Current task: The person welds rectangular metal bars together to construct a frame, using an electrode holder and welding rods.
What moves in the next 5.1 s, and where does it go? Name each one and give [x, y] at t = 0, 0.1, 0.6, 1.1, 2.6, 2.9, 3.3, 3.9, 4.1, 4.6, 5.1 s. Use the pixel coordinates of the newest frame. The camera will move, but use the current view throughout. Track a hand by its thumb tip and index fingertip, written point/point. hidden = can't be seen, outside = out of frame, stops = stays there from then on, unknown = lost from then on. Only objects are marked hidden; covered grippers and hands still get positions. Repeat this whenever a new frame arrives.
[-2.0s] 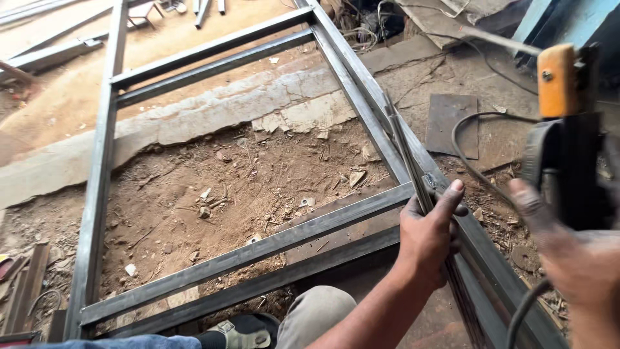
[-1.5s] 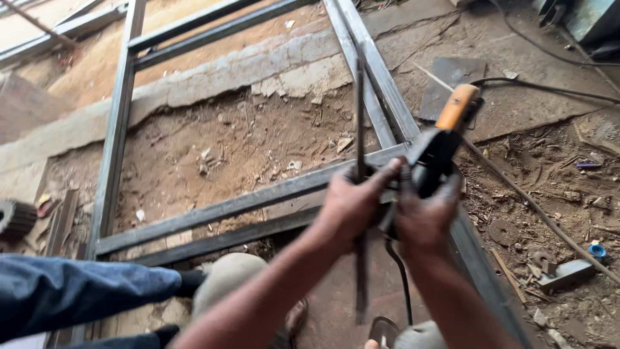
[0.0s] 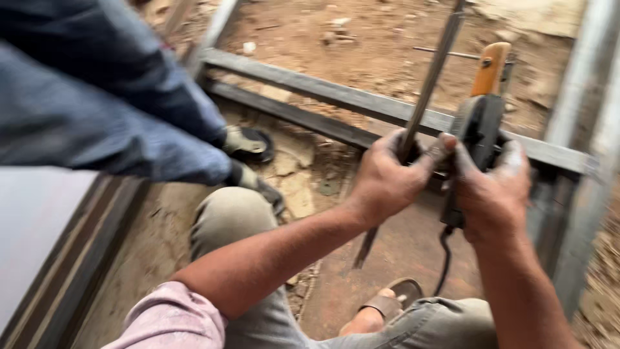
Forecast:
black and orange electrode holder: [480, 131] [454, 122] [394, 99] [376, 77] [178, 15] [169, 44] [179, 41] stops
bundle of welding rods: [412, 131] [390, 127] [318, 123] [307, 111] [157, 70] [154, 92] [166, 93] stops
single short welding electrode: [448, 52] [409, 45] hidden hidden hidden hidden [147, 35] [145, 33] [152, 36] [153, 37] hidden
left hand: [451, 149]/[423, 168] [428, 141]/[403, 163] [350, 114]/[343, 129] [329, 96]/[331, 112] [152, 55]/[178, 63] [148, 70]/[174, 74] [157, 65]/[182, 72] [168, 67]/[185, 69] [168, 66]/[185, 69] [172, 67]/[187, 71] [165, 65]/[183, 70]
right hand: [451, 139]/[476, 132] [433, 133]/[453, 123] [365, 115]/[400, 103] [345, 91]/[383, 79] [173, 45]/outside [170, 72]/[173, 28] [180, 70]/[187, 29] stops

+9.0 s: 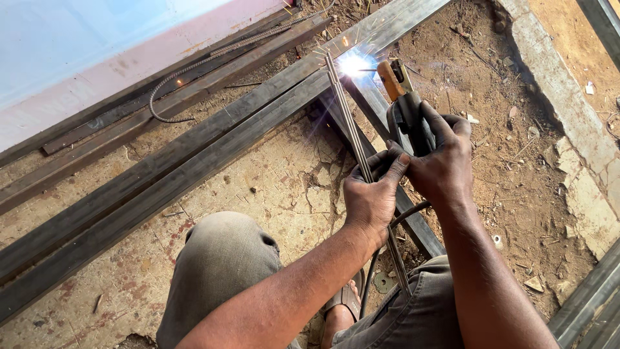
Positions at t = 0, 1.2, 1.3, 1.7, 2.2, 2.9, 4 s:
black and orange electrode holder: [409, 115] [408, 115] [408, 114] [407, 117] [407, 116] [405, 114] [431, 94]
bundle of welding rods: [367, 177] [366, 177] [366, 177] [367, 178] [366, 176] [366, 176] [376, 122]
single short welding electrode: [367, 70] [367, 72] [369, 70] [361, 72] [365, 71] [365, 73] [395, 36]
left hand: [406, 160]/[400, 156] [405, 160]/[400, 156] [406, 160]/[398, 156] [406, 161]/[398, 157] [406, 162]/[399, 155] [406, 160]/[398, 155] [420, 96]/[398, 128]
right hand: [388, 150]/[425, 105] [388, 151]/[424, 105] [389, 151]/[424, 104] [388, 151]/[422, 105] [388, 150]/[422, 104] [385, 147]/[420, 102] [408, 123]/[448, 84]

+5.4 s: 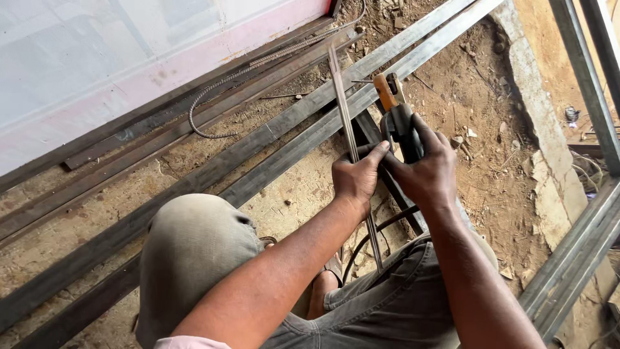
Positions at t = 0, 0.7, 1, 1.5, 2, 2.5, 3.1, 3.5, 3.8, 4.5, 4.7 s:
single short welding electrode: [362, 81] [366, 86] [367, 85] [371, 79] [374, 85] [373, 86] [371, 87] [371, 87] [372, 87] [373, 89] [373, 81]

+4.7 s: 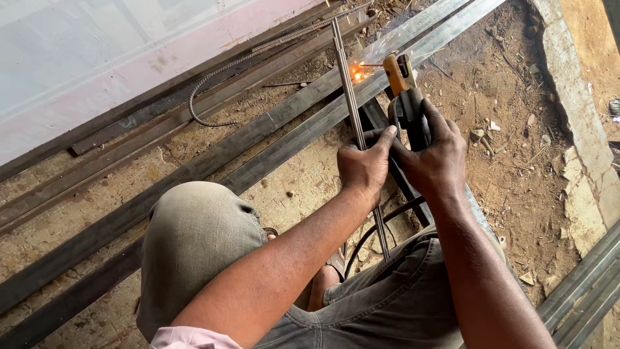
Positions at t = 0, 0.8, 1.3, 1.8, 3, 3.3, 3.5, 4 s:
single short welding electrode: [372, 65] [369, 69] [368, 76] [370, 70] [369, 71] [367, 77] [369, 77] [369, 71]

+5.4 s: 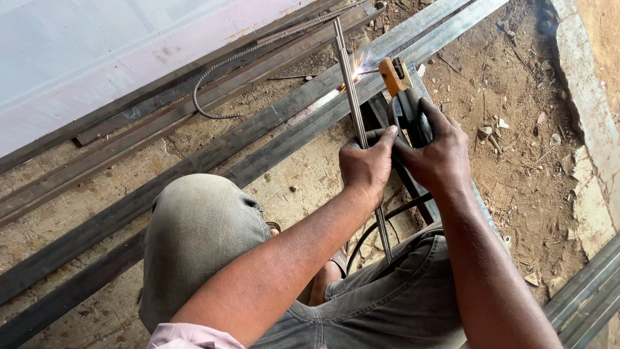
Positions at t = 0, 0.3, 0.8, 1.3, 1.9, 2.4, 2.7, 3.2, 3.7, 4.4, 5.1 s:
black and orange electrode holder: [406, 107] [406, 108] [407, 106] [404, 107] [407, 103] [405, 109] [422, 85] [566, 165] outside outside outside
bundle of welding rods: [362, 141] [362, 141] [363, 140] [361, 141] [361, 138] [361, 143] [364, 127] [408, 131] hidden outside outside
single short welding electrode: [369, 72] [372, 72] [371, 69] [369, 73] [368, 64] [371, 74] [438, 67] [591, 52] outside outside outside
left hand: [394, 132]/[390, 139] [393, 131]/[389, 136] [394, 131]/[391, 138] [392, 132]/[389, 137] [393, 130]/[390, 135] [391, 132]/[389, 138] [397, 112]/[390, 115] [455, 136]/[438, 136] unknown
right hand: [390, 140]/[427, 100] [390, 139]/[426, 101] [389, 142]/[428, 100] [387, 139]/[423, 100] [389, 138]/[425, 94] [388, 138]/[422, 100] [399, 118]/[444, 74] [520, 187]/[588, 161] outside outside outside

